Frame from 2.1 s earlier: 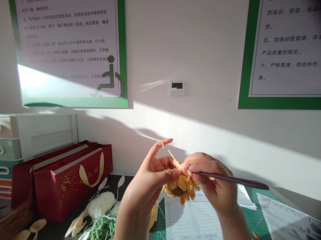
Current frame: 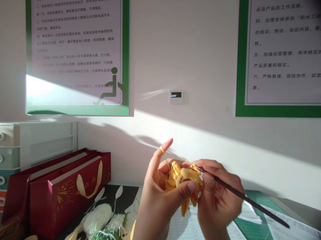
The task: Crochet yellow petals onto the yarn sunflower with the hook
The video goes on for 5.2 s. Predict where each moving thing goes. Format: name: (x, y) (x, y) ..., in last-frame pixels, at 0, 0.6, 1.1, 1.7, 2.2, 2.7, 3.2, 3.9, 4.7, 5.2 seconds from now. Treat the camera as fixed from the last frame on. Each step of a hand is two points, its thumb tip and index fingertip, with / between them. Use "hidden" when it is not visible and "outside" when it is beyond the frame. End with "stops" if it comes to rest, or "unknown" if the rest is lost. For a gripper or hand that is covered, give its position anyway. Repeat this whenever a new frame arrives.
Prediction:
yellow crocheted sunflower: (184, 183) (179, 183) (180, 188) (180, 188) (180, 191) (170, 184) (171, 193) (178, 189) (176, 185) (178, 191)
dark-handled crochet hook: (241, 195) (245, 195) (206, 163) (231, 204) (219, 212) (200, 203) (219, 172) (205, 162) (222, 164) (211, 163)
left hand: (201, 183)/(168, 142) (191, 177)/(163, 140) (192, 188)/(179, 151) (185, 181)/(177, 147) (185, 169)/(170, 145) (187, 174)/(166, 148) (183, 181)/(173, 150) (195, 194)/(177, 151) (189, 187)/(182, 161) (193, 176)/(180, 159)
right hand: (206, 174)/(206, 169) (209, 175)/(207, 172) (204, 157)/(202, 167) (200, 180)/(202, 175) (193, 181)/(186, 180) (188, 180)/(184, 175) (209, 171)/(204, 173) (201, 160)/(197, 166) (208, 166)/(206, 169) (199, 165)/(197, 169)

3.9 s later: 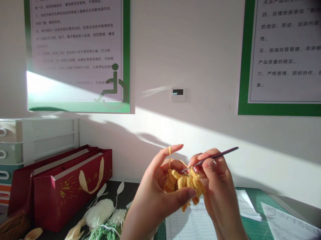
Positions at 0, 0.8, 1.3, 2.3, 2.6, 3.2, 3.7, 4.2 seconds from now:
yellow crocheted sunflower: (183, 186) (180, 182) (183, 188) (185, 202) stops
dark-handled crochet hook: (211, 159) (230, 160) (218, 160) (219, 158) (220, 159) (222, 159) (220, 160) (225, 162)
left hand: (202, 192)/(181, 147) (194, 185)/(186, 157) (198, 173)/(184, 156) (191, 178)/(189, 158) (190, 176)/(189, 159) (191, 176)/(189, 155) (192, 178)/(190, 156) (191, 178)/(191, 159)
right hand: (206, 157)/(202, 163) (215, 163)/(212, 166) (205, 162)/(202, 166) (211, 161)/(206, 165) (214, 161)/(208, 165) (213, 161)/(207, 165) (215, 161)/(209, 165) (218, 165)/(212, 168)

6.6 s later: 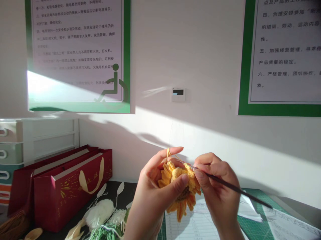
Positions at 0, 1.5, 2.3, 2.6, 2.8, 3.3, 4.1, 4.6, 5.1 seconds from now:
yellow crocheted sunflower: (180, 187) (182, 181) (186, 181) (186, 185) (186, 185) (187, 185) (183, 182) stops
dark-handled crochet hook: (231, 186) (216, 159) (229, 161) (226, 162) (225, 162) (225, 161) (255, 187) (232, 212) (227, 208)
left hand: (194, 175)/(180, 149) (202, 182)/(186, 157) (202, 179)/(189, 164) (201, 188)/(189, 163) (201, 188)/(189, 164) (202, 189)/(190, 163) (201, 186)/(187, 162) (206, 189)/(190, 160) (209, 185)/(188, 154)
right hand: (195, 172)/(201, 179) (202, 157)/(202, 163) (212, 159)/(211, 163) (212, 160)/(211, 165) (214, 160)/(212, 165) (213, 160)/(212, 164) (211, 177)/(213, 177) (204, 191)/(205, 187) (203, 187)/(206, 185)

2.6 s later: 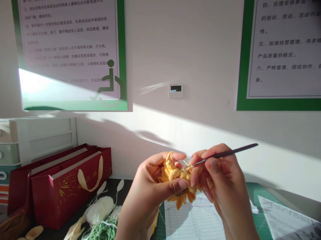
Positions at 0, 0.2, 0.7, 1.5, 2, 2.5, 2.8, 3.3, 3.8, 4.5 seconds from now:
yellow crocheted sunflower: (178, 181) (178, 182) (180, 182) (176, 178) (176, 176) (177, 178) (181, 174) (178, 174) (179, 175) (179, 178)
dark-handled crochet hook: (222, 155) (221, 155) (221, 155) (253, 181) (228, 209) (221, 205) (212, 202) (244, 167) (217, 159) (217, 156)
left hand: (194, 184)/(183, 158) (194, 184)/(183, 159) (195, 185)/(184, 158) (195, 182)/(181, 157) (200, 185)/(184, 155) (202, 181)/(182, 148) (204, 178)/(179, 145) (192, 174)/(179, 147) (192, 177)/(180, 151) (192, 173)/(177, 148)
right hand: (207, 154)/(207, 159) (209, 154)/(207, 159) (208, 154)/(207, 158) (206, 173)/(207, 172) (199, 187)/(198, 184) (197, 183)/(199, 181) (194, 177)/(197, 177) (222, 165)/(219, 166) (202, 157)/(200, 160) (209, 153)/(204, 160)

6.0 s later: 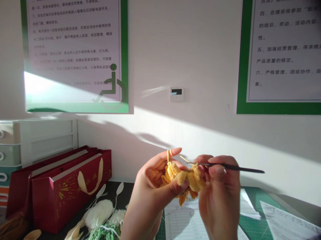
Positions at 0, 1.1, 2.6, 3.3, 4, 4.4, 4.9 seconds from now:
yellow crocheted sunflower: (183, 181) (182, 181) (179, 179) (178, 185) (172, 189) (177, 200) (173, 208)
dark-handled crochet hook: (225, 167) (251, 176) (261, 193) (226, 175) (221, 178) (220, 178) (204, 167)
left hand: (198, 182)/(181, 150) (194, 181)/(180, 153) (191, 177)/(172, 144) (190, 179)/(174, 143) (182, 174)/(167, 142) (179, 175)/(172, 143) (180, 193)/(178, 145)
right hand: (213, 163)/(213, 166) (216, 170)/(214, 173) (218, 176)/(218, 176) (201, 167)/(203, 176) (198, 172)/(200, 175) (198, 173)/(200, 175) (203, 166)/(197, 173)

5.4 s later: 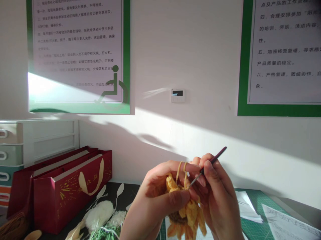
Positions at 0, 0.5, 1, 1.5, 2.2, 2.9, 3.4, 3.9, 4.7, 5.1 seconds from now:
yellow crocheted sunflower: (184, 208) (187, 191) (184, 182) (182, 180) (182, 182) (182, 183) (180, 180) (182, 183) (185, 197) (187, 206)
dark-handled crochet hook: (207, 167) (221, 170) (227, 170) (243, 176) (216, 211) (207, 209) (230, 168) (220, 172) (211, 167) (211, 166)
left hand: (195, 192)/(195, 170) (199, 187)/(182, 153) (199, 186)/(180, 152) (194, 181)/(180, 152) (197, 180)/(179, 152) (199, 179)/(175, 146) (193, 178)/(178, 151) (187, 167)/(176, 146) (194, 185)/(177, 142) (195, 202)/(187, 156)
right hand: (206, 162)/(202, 172) (202, 169)/(202, 171) (208, 168)/(207, 169) (215, 173)/(214, 174) (203, 186)/(195, 181) (198, 180)/(192, 188) (219, 164)/(212, 171) (205, 165)/(208, 178) (211, 165)/(205, 173) (212, 162)/(208, 169)

